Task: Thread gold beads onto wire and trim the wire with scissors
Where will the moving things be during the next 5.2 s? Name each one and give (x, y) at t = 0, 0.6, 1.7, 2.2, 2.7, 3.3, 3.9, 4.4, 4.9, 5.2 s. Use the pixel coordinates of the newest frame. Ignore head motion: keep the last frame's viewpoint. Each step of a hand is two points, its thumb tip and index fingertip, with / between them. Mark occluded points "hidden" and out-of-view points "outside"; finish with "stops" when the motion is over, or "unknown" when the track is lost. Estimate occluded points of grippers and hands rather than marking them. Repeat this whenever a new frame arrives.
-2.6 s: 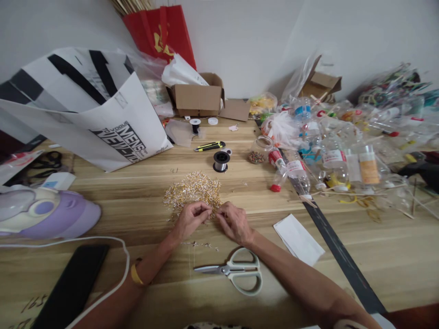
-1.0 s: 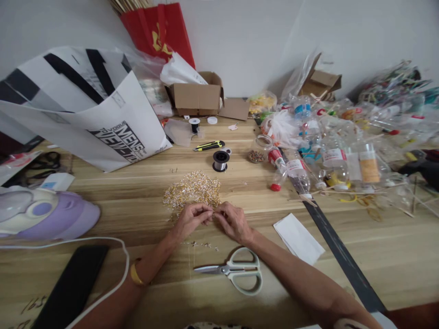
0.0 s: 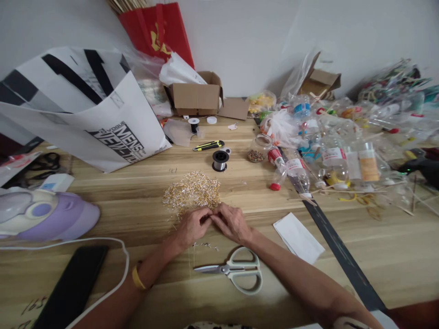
left hand: (211, 218)/(213, 221) (211, 217)/(213, 221) (214, 215)/(214, 219) (214, 211)/(212, 215) (210, 207)/(208, 209) (210, 207)/(208, 211) (208, 206)/(207, 210) (211, 210)/(209, 213) stops
right hand: (213, 218)/(215, 218) (214, 216)/(214, 217) (218, 212)/(217, 213) (216, 220)/(209, 208) (217, 214)/(212, 211) (218, 212)/(214, 213) (216, 213)/(212, 214) (215, 216)/(211, 215) (215, 216)/(210, 214) (216, 216)/(211, 206)

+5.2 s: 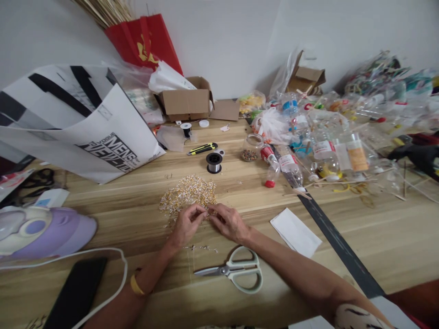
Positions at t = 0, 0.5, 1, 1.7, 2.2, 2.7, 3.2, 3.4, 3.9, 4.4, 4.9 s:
right hand: (212, 218)/(206, 208) (211, 216)/(208, 211) (211, 215)/(207, 216) (212, 216)/(210, 218) (211, 217)/(209, 218) (212, 218)/(209, 212) (212, 216)/(209, 219) (211, 216)/(209, 219) (211, 216)/(207, 218) (211, 217)/(209, 218) (210, 220)/(209, 221)

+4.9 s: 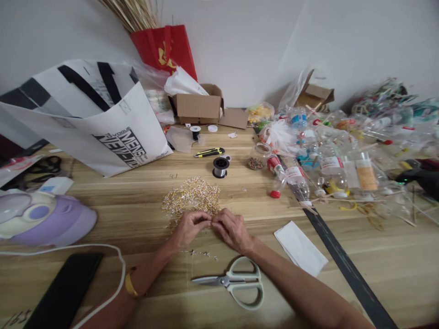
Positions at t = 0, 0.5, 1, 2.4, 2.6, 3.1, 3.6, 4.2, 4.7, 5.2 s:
right hand: (214, 224)/(212, 225) (214, 226)/(210, 224) (218, 221)/(216, 215) (215, 223)/(212, 224) (215, 223)/(212, 224) (216, 223)/(212, 223) (218, 216)/(214, 218) stops

